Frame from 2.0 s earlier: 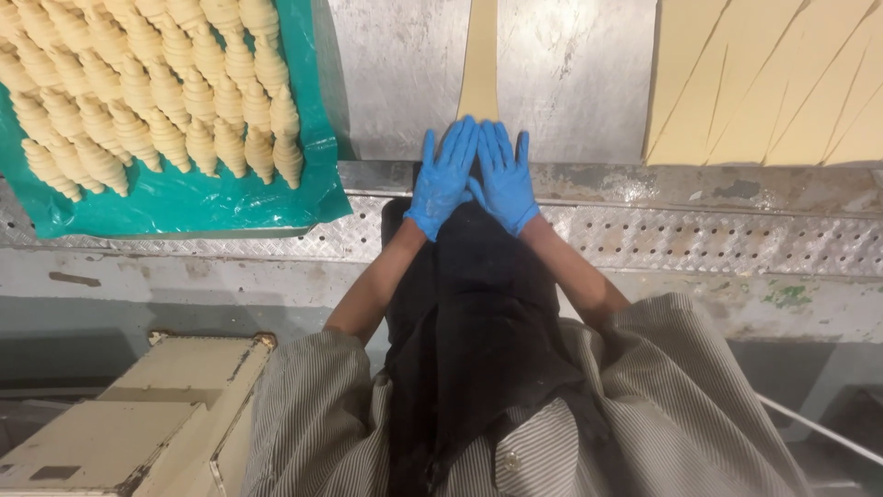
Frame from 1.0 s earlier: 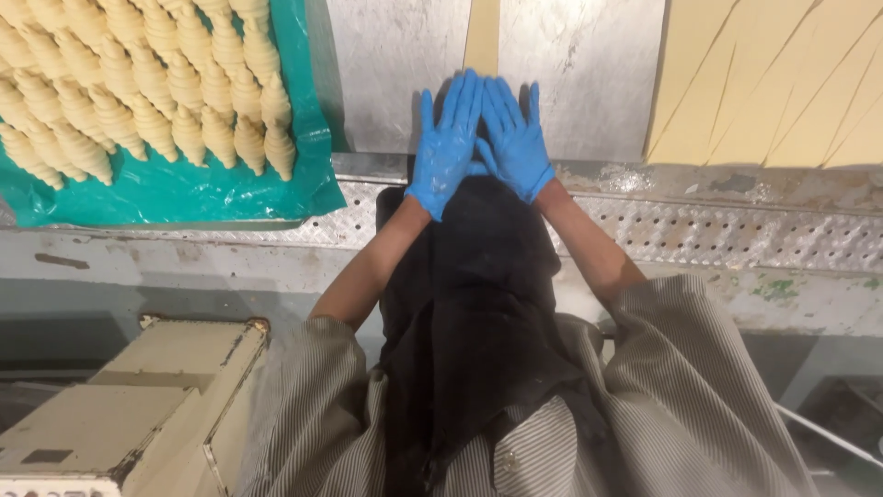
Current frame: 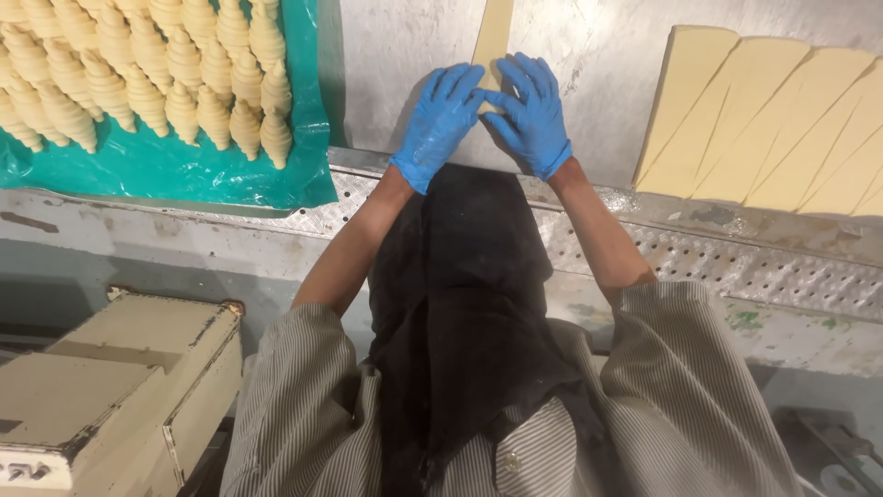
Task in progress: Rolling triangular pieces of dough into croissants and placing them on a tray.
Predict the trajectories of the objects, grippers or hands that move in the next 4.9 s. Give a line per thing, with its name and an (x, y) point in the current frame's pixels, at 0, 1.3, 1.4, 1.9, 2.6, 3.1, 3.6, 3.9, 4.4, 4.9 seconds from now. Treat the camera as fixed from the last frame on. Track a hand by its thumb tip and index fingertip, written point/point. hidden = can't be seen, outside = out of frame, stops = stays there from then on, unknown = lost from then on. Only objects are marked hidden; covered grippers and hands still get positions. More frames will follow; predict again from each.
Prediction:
dough triangle / croissant: (488, 80) (518, 80) (511, 75) (490, 110) (496, 124) (522, 138) (524, 149) (529, 150) stops
left hand: (472, 115)/(479, 92) (506, 87)/(512, 57) (500, 84)/(504, 50) (470, 116)/(495, 94) (480, 146)/(507, 109) (498, 157)/(526, 112) (509, 166)/(537, 120) (508, 165)/(537, 125) (516, 173)/(546, 122) (518, 170)/(545, 126)
right hand: (481, 119)/(487, 93) (515, 100)/(528, 88) (516, 111)/(536, 101) (496, 140)/(515, 119) (511, 151)/(547, 147) (534, 162)/(563, 150) (542, 174)/(570, 155) (550, 172)/(579, 155) (555, 171)/(580, 157) (556, 163)/(580, 156)

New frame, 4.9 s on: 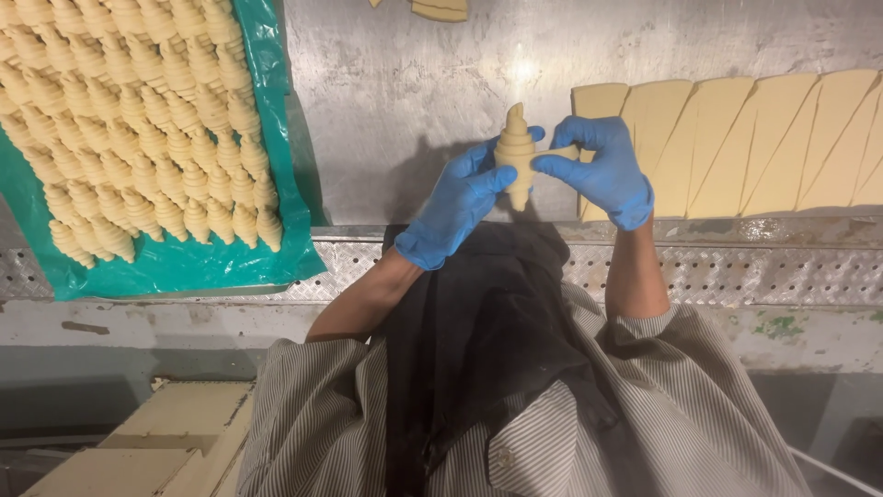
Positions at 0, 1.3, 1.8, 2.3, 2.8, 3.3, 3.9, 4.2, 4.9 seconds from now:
dough triangle / croissant: (516, 155) (508, 156) (471, 141) (322, 169) (149, 238) (140, 260) stops
left hand: (511, 170)/(524, 139) (506, 176)/(514, 132) (454, 167)/(461, 127) (294, 199)/(286, 175) (143, 245)/(93, 244) (180, 219)/(167, 212) (442, 63)/(431, 16) (475, 34)/outside outside
right hand: (538, 163)/(556, 155) (532, 154)/(538, 149) (485, 133)/(489, 135) (350, 130)/(360, 86) (452, 74)/(458, 83) outside outside outside outside

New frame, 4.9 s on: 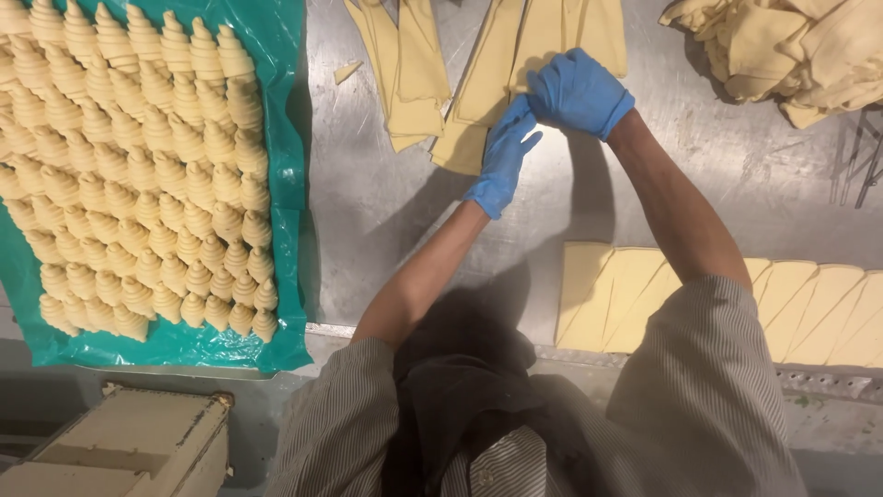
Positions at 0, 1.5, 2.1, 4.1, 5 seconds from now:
dough triangle / croissant: (539, 41) (454, 288) (447, 285) (456, 264) (457, 263)
left hand: (530, 120)/(531, 96) (445, 332)/(444, 315) (468, 357)/(462, 321) (450, 343)/(422, 294) (452, 361)/(451, 321)
right hand: (532, 108)/(548, 89) (446, 286)/(434, 276) (438, 281)/(427, 275) (471, 220)/(500, 180) (448, 357)/(456, 324)

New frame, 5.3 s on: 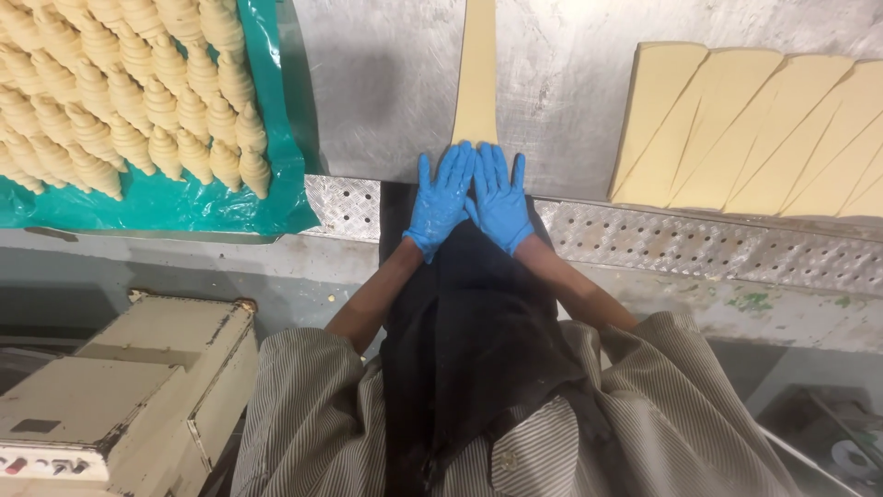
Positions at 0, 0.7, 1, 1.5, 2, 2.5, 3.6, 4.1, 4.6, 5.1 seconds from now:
dough triangle / croissant: (477, 86) (477, 84) (477, 84) (476, 79) (472, 84) (469, 92) (473, 66) (575, 84) (617, 140) (625, 159)
left hand: (467, 202)/(472, 152) (468, 204)/(472, 140) (473, 206)/(474, 143) (483, 187)/(472, 117) (485, 178)/(468, 108) (464, 142)/(467, 111) (475, 85)/(472, 38) (547, 87)/(568, 50) (608, 173)/(625, 122) (618, 183)/(632, 129)
right hand: (461, 199)/(478, 154) (468, 192)/(478, 149) (470, 184)/(478, 143) (473, 160)/(477, 119) (471, 154)/(473, 116) (469, 139)/(474, 121) (490, 102)/(517, 39) (582, 107)/(594, 91) (616, 169)/(631, 143) (649, 190)/(661, 162)

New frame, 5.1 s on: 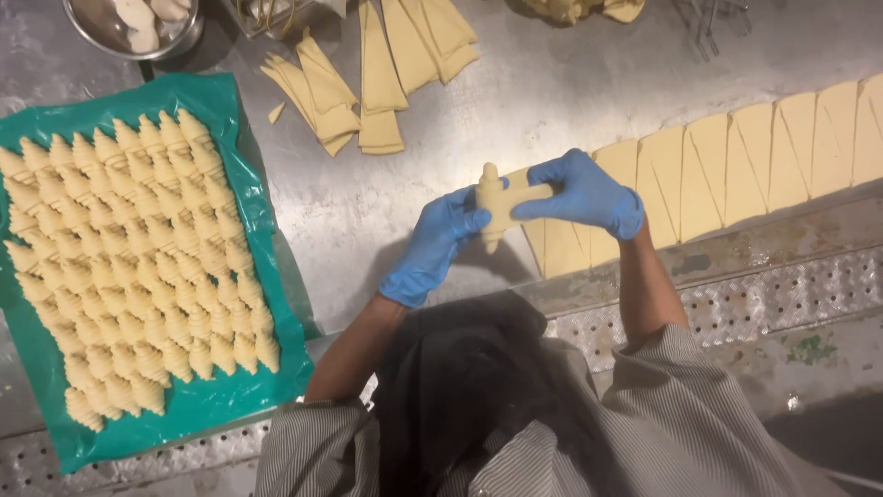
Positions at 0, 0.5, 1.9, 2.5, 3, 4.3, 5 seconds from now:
dough triangle / croissant: (493, 204) (492, 201) (496, 210) (497, 214) (488, 214) (483, 212) (458, 208)
left hand: (487, 214)/(495, 191) (489, 214)/(495, 183) (488, 227)/(500, 192) (486, 226)/(500, 192) (487, 226)/(496, 197) (486, 226)/(487, 190) (454, 225)/(454, 190)
right hand: (518, 215)/(522, 200) (513, 211)/(515, 187) (511, 221)/(525, 204) (512, 219)/(525, 210) (509, 216)/(521, 206) (497, 207)/(505, 205) (464, 186)/(445, 165)

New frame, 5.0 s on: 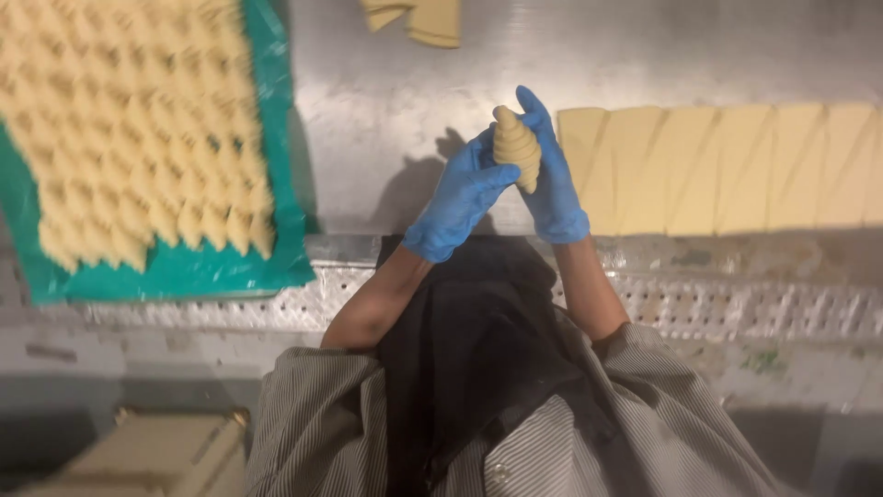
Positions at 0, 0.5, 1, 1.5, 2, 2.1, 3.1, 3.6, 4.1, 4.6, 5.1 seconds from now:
dough triangle / croissant: (515, 148) (219, 239) (183, 243) (173, 260) stops
flat dough triangle: hidden hidden hidden hidden outside outside outside outside (482, 63) (473, 145) (466, 195)
left hand: (516, 169)/(523, 126) (220, 251)/(179, 244) (187, 249)/(145, 242) (242, 213)/(204, 205) (486, 116)/(471, 81) (490, 89)/(479, 55) (492, 69)/(487, 32) (492, 69)/(484, 34) (509, 42)/(486, 10) (452, 174)/(458, 169) (464, 234)/(461, 223)
right hand: (540, 126)/(521, 93) (456, 131)/(448, 103) (523, 118)/(545, 92) (493, 60)/outside (490, 33)/outside (487, 24)/outside (489, 0)/outside outside unknown

